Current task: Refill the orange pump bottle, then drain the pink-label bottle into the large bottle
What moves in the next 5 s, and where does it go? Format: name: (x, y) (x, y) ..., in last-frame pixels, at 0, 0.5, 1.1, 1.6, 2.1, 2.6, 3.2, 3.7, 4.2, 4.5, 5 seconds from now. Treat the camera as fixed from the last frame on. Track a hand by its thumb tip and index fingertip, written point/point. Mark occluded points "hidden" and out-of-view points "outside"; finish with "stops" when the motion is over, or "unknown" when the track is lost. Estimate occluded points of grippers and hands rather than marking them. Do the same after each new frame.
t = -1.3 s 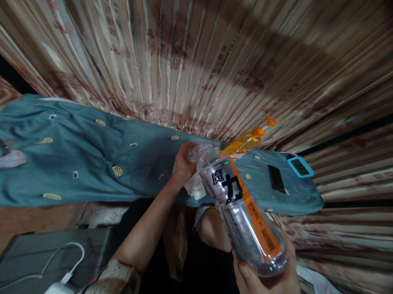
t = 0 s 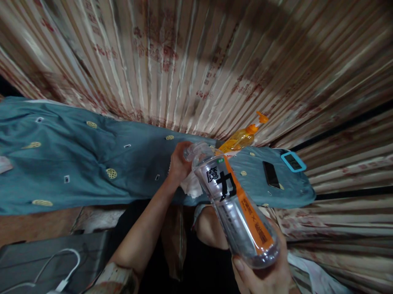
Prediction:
right hand: (235, 245)/(260, 221) (234, 245)/(261, 221) (235, 245)/(263, 222) (235, 246)/(262, 223) (236, 246)/(263, 222) (234, 249)/(263, 223) (237, 246)/(266, 223) (238, 245)/(265, 222) stops

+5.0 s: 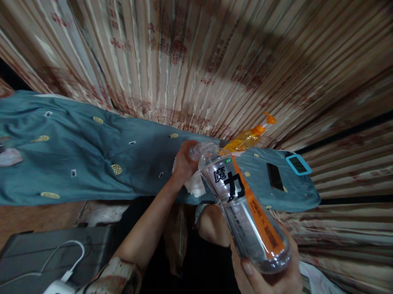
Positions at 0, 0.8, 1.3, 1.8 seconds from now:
left hand: (210, 153)/(198, 147) (209, 153)/(199, 147) (202, 158)/(192, 147) (207, 157)/(195, 146)

